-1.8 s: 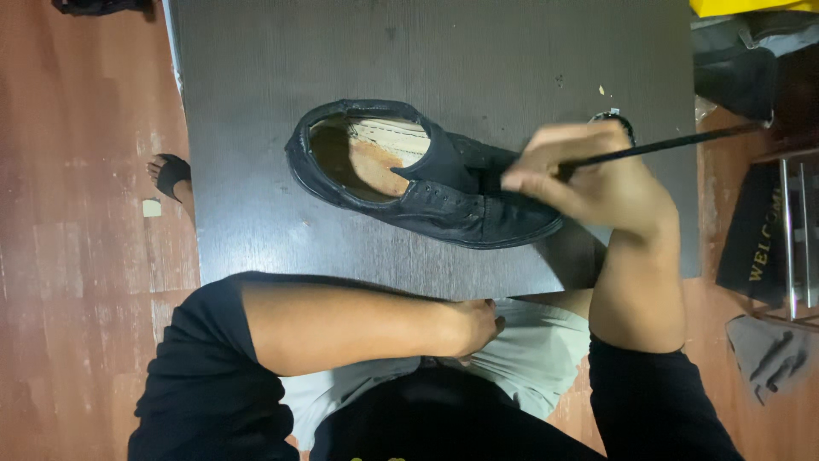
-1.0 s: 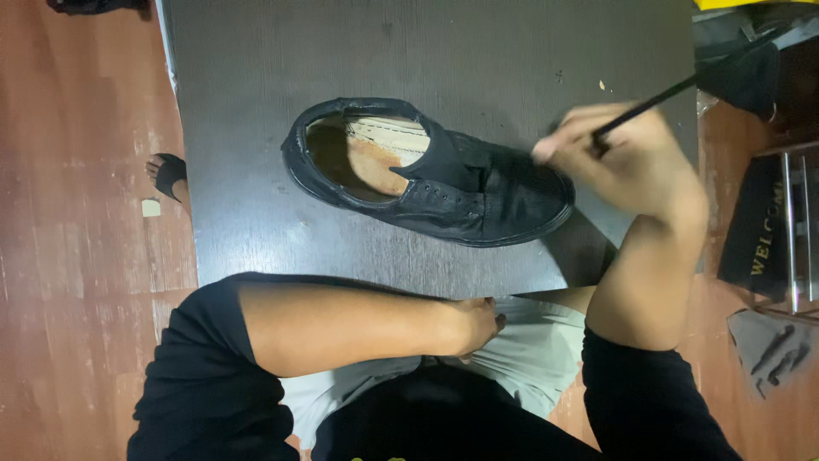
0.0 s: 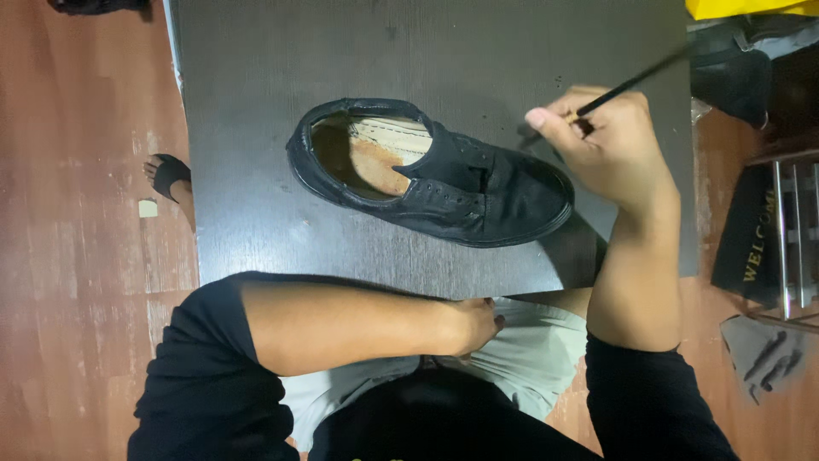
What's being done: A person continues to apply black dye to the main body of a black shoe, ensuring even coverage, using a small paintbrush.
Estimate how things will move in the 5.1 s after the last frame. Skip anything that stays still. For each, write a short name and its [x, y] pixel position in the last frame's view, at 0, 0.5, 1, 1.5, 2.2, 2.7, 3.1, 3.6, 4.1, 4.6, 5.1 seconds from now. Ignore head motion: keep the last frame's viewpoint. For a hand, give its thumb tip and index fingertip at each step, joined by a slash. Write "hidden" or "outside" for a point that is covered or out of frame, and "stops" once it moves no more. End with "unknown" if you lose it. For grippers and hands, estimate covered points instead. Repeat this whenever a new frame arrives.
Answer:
thin black paintbrush: [627, 86] [709, 69] [663, 99] [704, 68] [628, 111] [615, 123] [606, 123] [593, 128] [602, 123] [620, 120] [618, 105]
left hand: [463, 361]/[501, 321] [464, 352]/[499, 324] [460, 361]/[499, 319] [462, 359]/[498, 320] [468, 341]/[497, 325] [492, 328]/[497, 321] [483, 335]/[483, 325] [471, 344]/[481, 324] [465, 352]/[498, 320] [461, 360]/[498, 320] [460, 363]/[499, 322]
right hand: [531, 120]/[536, 136] [633, 73]/[645, 111] [616, 100]/[620, 130] [645, 63]/[671, 112] [517, 127]/[514, 144] [507, 137]/[499, 148] [501, 133]/[493, 142] [505, 131]/[491, 128] [506, 137]/[487, 137] [516, 137]/[502, 141] [526, 121]/[515, 133]

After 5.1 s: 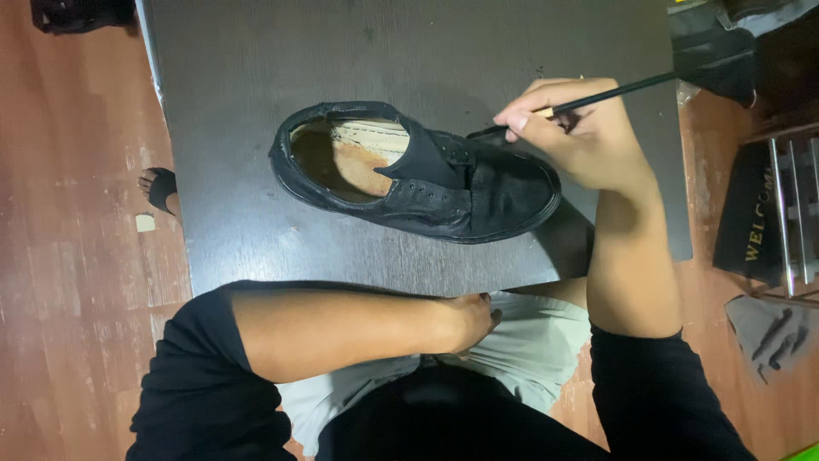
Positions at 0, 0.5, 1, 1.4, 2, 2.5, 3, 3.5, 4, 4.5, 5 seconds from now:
thin black paintbrush: [598, 97] [603, 103] [598, 97] [599, 85] [593, 74] [575, 72] [569, 66] [558, 70] [582, 112] [614, 119] [600, 125]
right hand: [508, 118]/[498, 130] [504, 135]/[496, 148] [511, 118]/[502, 134] [511, 118]/[502, 141] [515, 108]/[508, 135] [503, 113]/[498, 138] [510, 91]/[505, 122] [514, 101]/[520, 141] [510, 156]/[505, 168] [500, 150]/[500, 155] [493, 157]/[496, 168]

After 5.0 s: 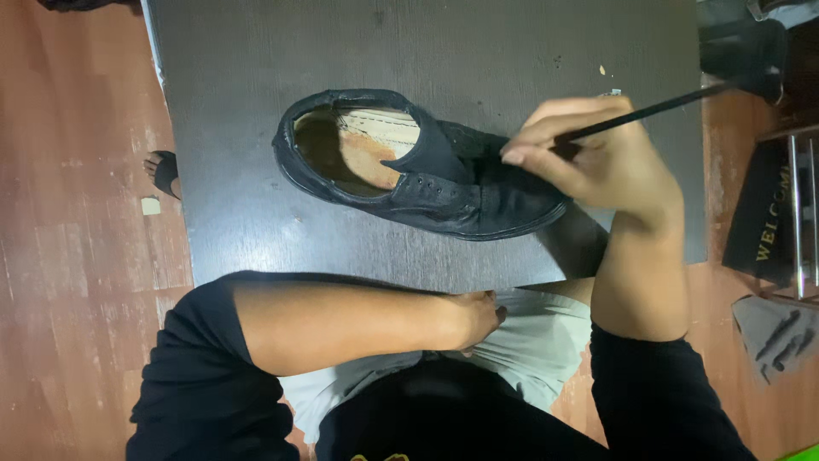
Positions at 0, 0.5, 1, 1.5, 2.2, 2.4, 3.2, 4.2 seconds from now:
thin black paintbrush: [621, 120] [629, 121] [629, 115] [638, 126] [624, 133] [595, 180] [623, 114] [614, 111]
right hand: [504, 152]/[506, 162] [510, 155]/[510, 162] [516, 148]/[518, 150] [516, 184]/[509, 181] [514, 183]/[511, 179] [508, 240]/[502, 231] [512, 142]/[515, 146] [512, 134]/[509, 143]

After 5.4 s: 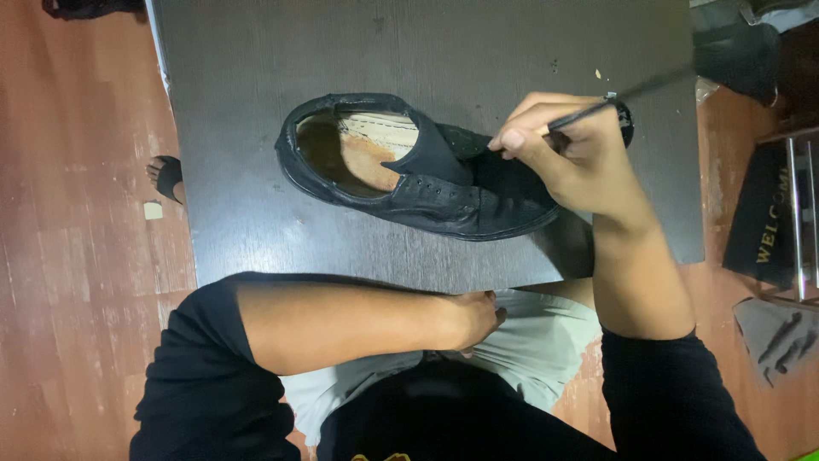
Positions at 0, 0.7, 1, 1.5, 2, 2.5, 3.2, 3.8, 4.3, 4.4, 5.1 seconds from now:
thin black paintbrush: [586, 113] [594, 81] [599, 83] [611, 73] [615, 101] [594, 107] [614, 93] [614, 76] [589, 79] [601, 70] [586, 65]
right hand: [505, 127]/[496, 146] [513, 109]/[508, 138] [516, 107]/[509, 137] [514, 97]/[521, 133] [503, 120]/[496, 133] [499, 110]/[485, 113] [507, 113]/[492, 126] [517, 103]/[508, 127] [514, 114]/[505, 138] [519, 101]/[511, 125] [518, 92]/[516, 122]

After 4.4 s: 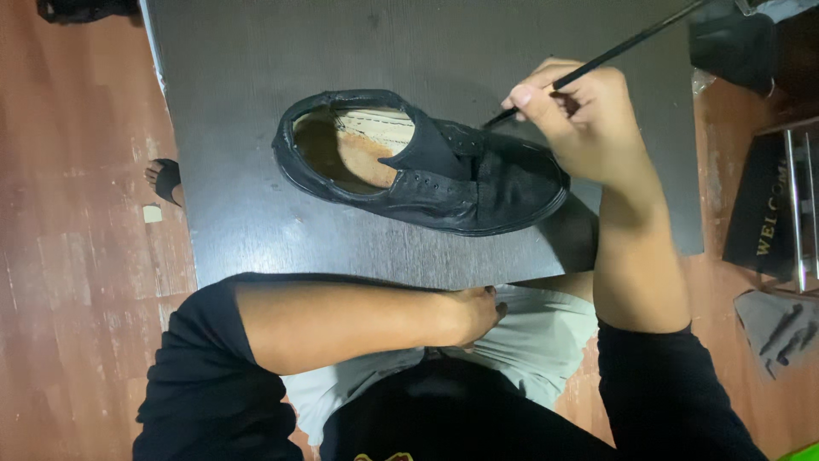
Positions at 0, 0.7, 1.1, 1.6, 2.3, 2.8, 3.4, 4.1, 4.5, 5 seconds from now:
thin black paintbrush: [595, 63] [581, 58] [595, 57] [595, 62] [585, 60] [599, 84] [589, 93] [583, 78] [580, 66] [607, 67]
right hand: [514, 95]/[506, 121] [513, 87]/[511, 117] [525, 86]/[520, 111] [506, 103]/[500, 126] [502, 95]/[497, 124] [500, 108]/[487, 120] [493, 109]/[482, 110] [512, 98]/[495, 125] [505, 101]/[496, 128] [509, 99]/[501, 121]

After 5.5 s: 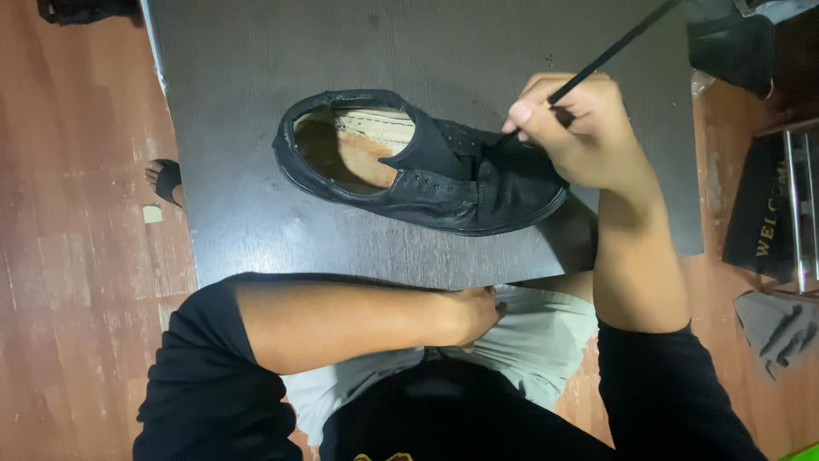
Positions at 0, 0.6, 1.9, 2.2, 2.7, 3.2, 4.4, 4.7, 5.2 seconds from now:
thin black paintbrush: [587, 70] [596, 66] [611, 123] [597, 145] [586, 147] [592, 140] [685, 56] [706, 46] [677, 57]
right hand: [516, 100]/[511, 129] [513, 110]/[512, 138] [502, 128]/[495, 124] [496, 188]/[485, 183] [491, 187]/[478, 179] [493, 168]/[487, 168] [634, 52]/[666, 101] [652, 32]/[693, 94] [633, 43]/[636, 62]

